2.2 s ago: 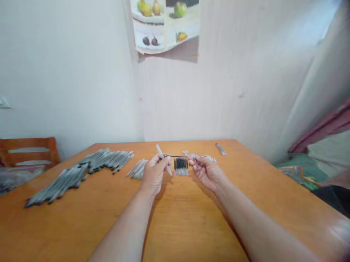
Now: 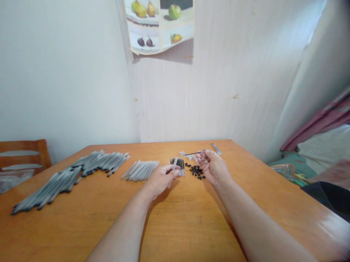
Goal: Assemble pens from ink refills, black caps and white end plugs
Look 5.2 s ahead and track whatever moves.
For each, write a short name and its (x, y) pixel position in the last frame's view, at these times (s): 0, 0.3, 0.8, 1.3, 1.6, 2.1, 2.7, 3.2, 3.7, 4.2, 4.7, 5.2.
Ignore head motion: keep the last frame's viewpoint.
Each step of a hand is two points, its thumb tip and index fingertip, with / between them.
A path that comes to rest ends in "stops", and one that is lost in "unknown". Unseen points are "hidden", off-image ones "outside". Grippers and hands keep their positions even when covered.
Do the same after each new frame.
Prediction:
translucent pen barrel: (173, 169) (175, 169) (176, 171) (177, 175) (176, 177) (177, 174) (176, 174) stops
black ink refill: (193, 153) (194, 153) (194, 156) (196, 158) (193, 161) (185, 166) hidden hidden hidden hidden hidden hidden
small black end cap: hidden hidden hidden hidden hidden hidden hidden hidden hidden hidden (204, 176) (198, 164)
left hand: (180, 172)/(181, 169) (181, 174)/(183, 171) (182, 176)/(184, 178) (184, 183)/(186, 180) (185, 182)/(187, 180) (182, 174)/(183, 177) (181, 172)/(182, 176) (180, 175)/(182, 174) (180, 174)/(181, 173) (177, 174)/(180, 172) (178, 174)/(180, 173) (180, 173)/(181, 174)
right hand: (205, 150)/(207, 152) (205, 148)/(207, 151) (204, 148)/(204, 151) (203, 150)/(207, 146) (202, 151)/(203, 148) (188, 160)/(191, 160) (186, 163)/(186, 166) (185, 166)/(180, 166) (187, 164)/(184, 160) (208, 171)/(206, 172) (209, 179)/(208, 180) (199, 166)/(199, 166)

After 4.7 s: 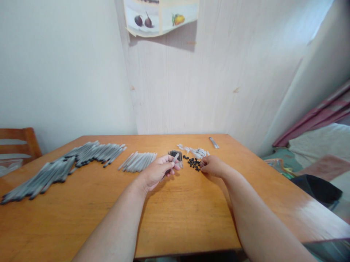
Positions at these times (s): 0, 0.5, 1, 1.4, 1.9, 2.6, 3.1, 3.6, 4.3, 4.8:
small black end cap: (201, 168) (196, 157) (188, 157) (186, 157) stops
left hand: (176, 165)/(178, 164) (178, 165)/(179, 165) (181, 167)/(182, 169) (181, 168)/(181, 169) (182, 167)/(182, 170) (182, 167)/(182, 170) (183, 167)/(184, 170) (183, 168)/(184, 170) (184, 171)/(185, 171) (182, 167)/(183, 170)
right hand: (205, 171)/(204, 172) (197, 158)/(197, 158) (189, 159)/(188, 156) (187, 160)/(187, 158) (187, 161)/(186, 159) (187, 160)/(185, 158) (186, 158)/(185, 161) (186, 159)/(189, 164) (185, 157)/(191, 170) (186, 157)/(189, 163)

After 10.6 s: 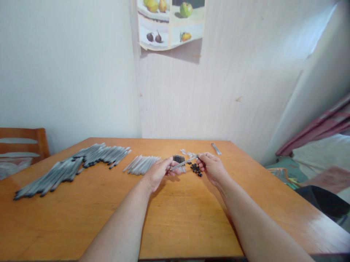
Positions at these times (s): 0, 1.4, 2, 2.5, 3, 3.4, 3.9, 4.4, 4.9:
translucent pen barrel: (183, 163) (171, 154) (167, 153) (167, 153) (165, 152) (162, 152) (162, 153) (166, 155) (168, 156)
small black end cap: (197, 156) (175, 141) (169, 140) (169, 139) (165, 139) (155, 141) (151, 144) (157, 145) (158, 145)
translucent white pen cap: hidden hidden hidden hidden (210, 165) (200, 160) (181, 166) stops
left hand: (173, 159)/(179, 166) (174, 160)/(172, 160) (170, 158)/(168, 159) (169, 158)/(168, 159) (168, 157)/(166, 157) (168, 157)/(165, 156) (169, 156)/(166, 156) (174, 157)/(171, 158) (175, 158)/(173, 159)

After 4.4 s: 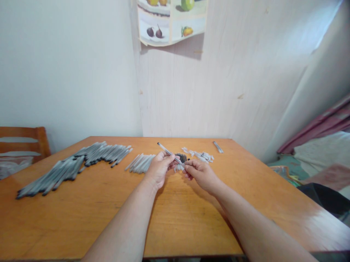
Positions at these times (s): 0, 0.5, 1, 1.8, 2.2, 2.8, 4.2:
right hand: (184, 168)/(184, 170) (184, 168)/(183, 170) (184, 167)/(183, 168) (186, 166)/(185, 168) (187, 165)/(185, 167) (187, 164)/(185, 167) (187, 160)/(188, 166)

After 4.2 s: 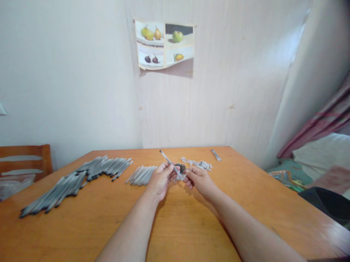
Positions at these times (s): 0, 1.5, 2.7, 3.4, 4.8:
translucent pen barrel: (168, 161) (171, 166) (214, 151) (219, 153) (217, 154)
small black end cap: (160, 151) (163, 154) (209, 141) (215, 147) (214, 149)
translucent white pen cap: (178, 174) (178, 177) (219, 159) (222, 159) hidden
left hand: (174, 166)/(174, 166) (175, 169)/(174, 168) (178, 170)/(177, 168) (178, 173)/(177, 171) (178, 173)/(178, 172)
right hand: (185, 170)/(186, 176) (180, 178)/(182, 182) (220, 160)/(221, 165) (226, 160)/(227, 162) (224, 159)/(224, 162)

